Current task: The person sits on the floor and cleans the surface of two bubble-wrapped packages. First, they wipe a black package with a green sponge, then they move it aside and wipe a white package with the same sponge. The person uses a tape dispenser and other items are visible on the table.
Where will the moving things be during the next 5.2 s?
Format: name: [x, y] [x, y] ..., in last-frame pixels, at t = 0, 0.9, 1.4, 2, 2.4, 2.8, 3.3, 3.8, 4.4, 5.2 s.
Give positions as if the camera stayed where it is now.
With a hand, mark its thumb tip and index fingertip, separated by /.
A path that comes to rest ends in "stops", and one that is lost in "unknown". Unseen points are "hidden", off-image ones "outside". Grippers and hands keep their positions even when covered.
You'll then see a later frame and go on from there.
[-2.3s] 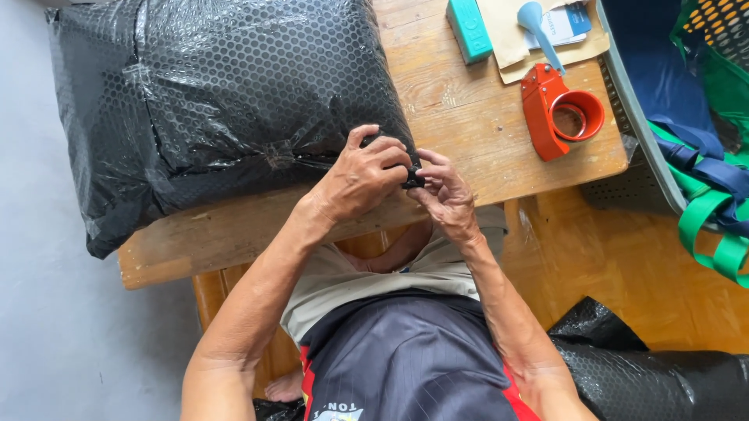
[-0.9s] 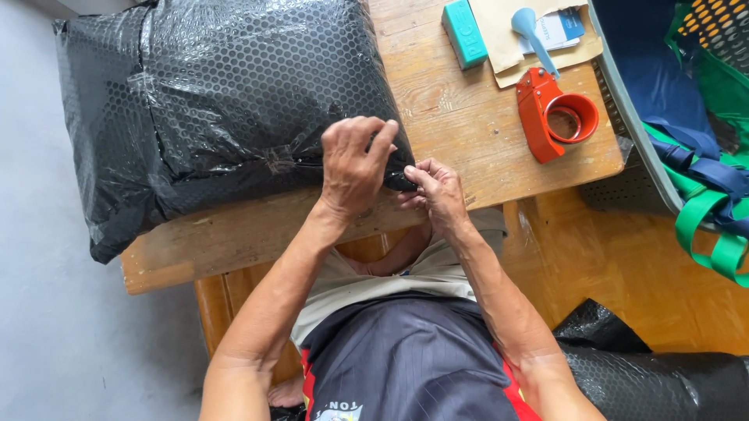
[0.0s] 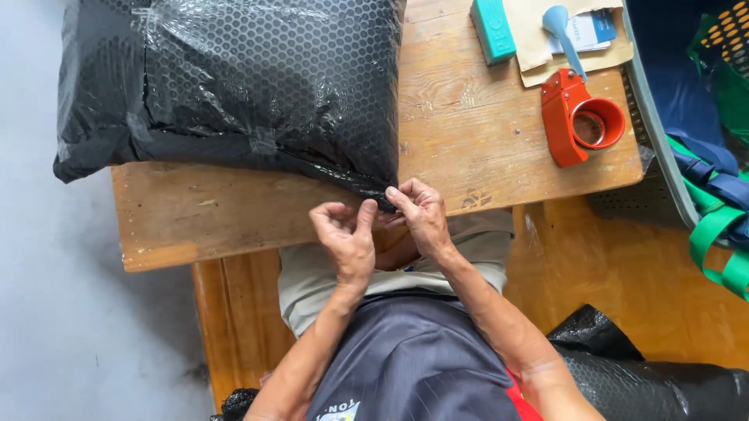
black bubble-wrapped package: [232, 70] [229, 69] [230, 67] [233, 69] [263, 66] [267, 55] [263, 54] [225, 83] stops
piece of clear tape: [646, 158] [646, 158] [646, 158] [646, 158] [646, 158] [650, 157] [654, 161] [411, 176] [375, 186] [376, 180]
left hand: [371, 204]/[341, 207] [382, 195]/[374, 181] [387, 197]/[379, 180] [389, 196]/[376, 177] [388, 200]/[369, 178] [389, 202]/[369, 179] [389, 201]/[370, 178] stops
right hand: [398, 187]/[399, 195] [391, 187]/[391, 202] [393, 179]/[397, 197] [417, 180]/[418, 187] [629, 189]/[622, 193] [656, 155]/[640, 161] [651, 170]/[651, 169] [406, 186]/[414, 184] [378, 192]/[387, 182] [376, 184]/[383, 158]

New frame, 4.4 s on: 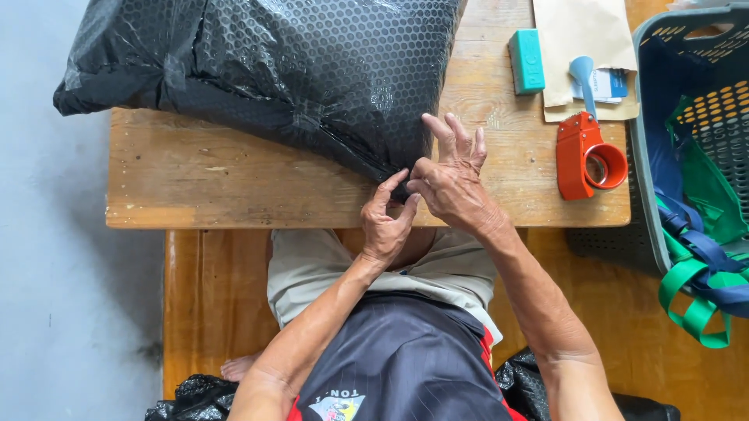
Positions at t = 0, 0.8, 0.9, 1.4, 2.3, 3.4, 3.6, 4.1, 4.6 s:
left hand: [417, 196]/[405, 170] [415, 197]/[405, 170] [416, 196]/[404, 170] [417, 195]/[404, 168] [414, 190]/[403, 169] [405, 196]/[379, 165] [401, 198]/[372, 166] [398, 195]/[380, 166] [395, 198]/[370, 164]
right hand: [406, 188]/[418, 180] [404, 181]/[420, 156] [402, 181]/[435, 137] [412, 169]/[431, 152] [422, 176]/[420, 166] [400, 177]/[417, 162] [402, 179]/[418, 162] [430, 178]/[421, 165] [426, 184]/[423, 163]

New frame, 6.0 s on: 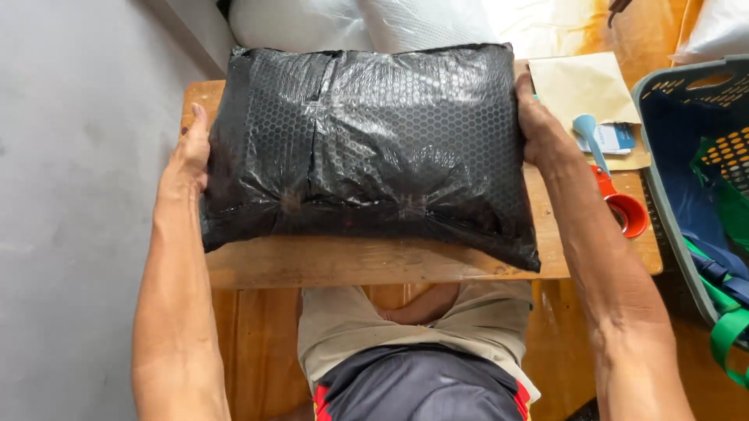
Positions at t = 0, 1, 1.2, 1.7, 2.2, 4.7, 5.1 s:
black bubble-wrapped package: [369, 146] [377, 167] [379, 166] [377, 167] [383, 172] outside outside
left hand: [192, 101]/[223, 121] [255, 136]/[229, 84] [333, 140]/[305, 88] [345, 156]/[314, 99] [297, 88]/[269, 85] outside [574, 384]/[594, 353]
right hand: [525, 71]/[481, 108] [494, 138]/[502, 86] [440, 138]/[457, 82] [438, 144]/[452, 97] [441, 72]/[463, 59] outside outside

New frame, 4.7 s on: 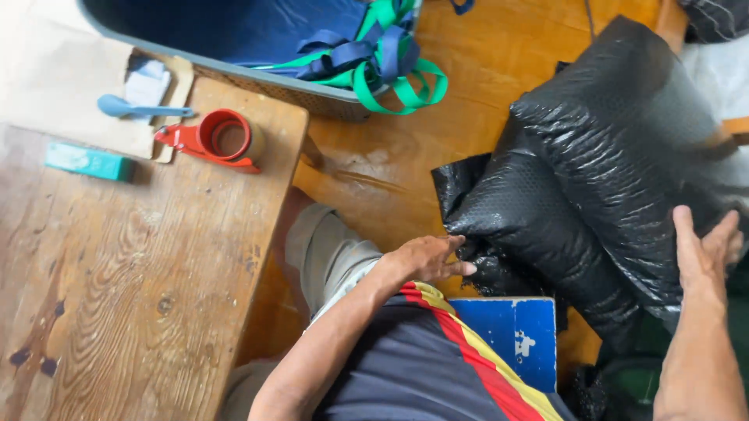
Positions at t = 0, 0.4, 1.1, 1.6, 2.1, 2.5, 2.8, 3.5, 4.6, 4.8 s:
black bubble-wrapped package: [632, 170] [617, 143] hidden hidden hidden hidden hidden hidden hidden hidden
left hand: [471, 268]/[461, 234] [362, 257]/[350, 217] [56, 398]/outside outside outside outside outside outside outside outside
right hand: [682, 209]/[737, 214] [681, 180]/[673, 198] [108, 309]/[72, 271] outside outside outside outside outside [106, 189]/[97, 165] [100, 176]/[89, 160]

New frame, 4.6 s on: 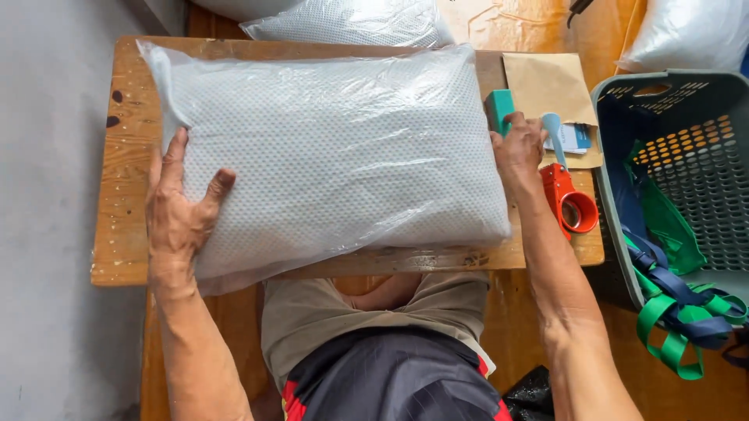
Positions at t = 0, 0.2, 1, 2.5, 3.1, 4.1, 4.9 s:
teal rectangular block: [501, 112] [499, 107] [407, 100] [298, 135] [487, 92] [391, 104] [365, 118]
left hand: [231, 173]/[183, 129] [243, 188]/[178, 138] [384, 207]/[310, 134] [382, 240]/[335, 178] [389, 226]/[334, 158] [332, 219]/[291, 123] [339, 200]/[283, 111]
right hand: [494, 133]/[507, 121] [497, 124]/[510, 116] [420, 126]/[414, 98] [332, 180]/[297, 131] [492, 121]/[491, 80] [395, 132]/[393, 95] [366, 152]/[376, 112]

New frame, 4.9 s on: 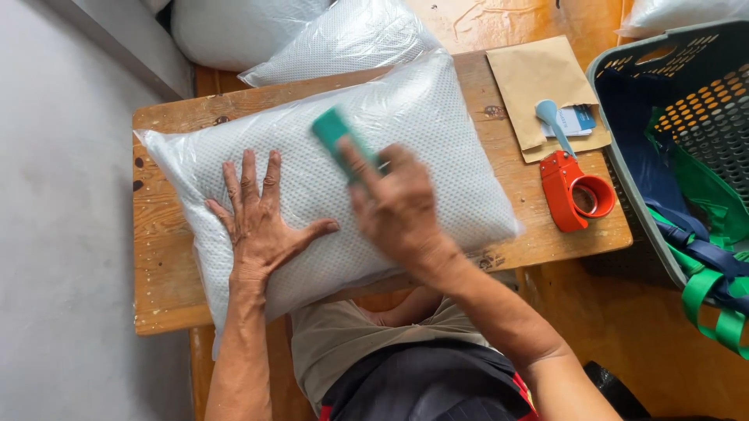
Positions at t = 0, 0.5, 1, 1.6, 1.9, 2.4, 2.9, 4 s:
teal rectangular block: [344, 145] [442, 133] [478, 135] [312, 186] [454, 126] [451, 134] [440, 144] [488, 168]
left hand: [336, 224]/[272, 151] [339, 227]/[277, 151] [255, 210]/[192, 175] [323, 240]/[279, 153] [327, 250]/[278, 159] [327, 246]/[277, 157] [328, 255]/[278, 155] [323, 258]/[277, 156]
right hand: [353, 176]/[348, 139] [440, 164]/[447, 127] [479, 147]/[477, 133] [327, 214]/[304, 183] [448, 147]/[460, 105] [451, 157]/[473, 119] [438, 171]/[444, 133] [487, 183]/[488, 163]

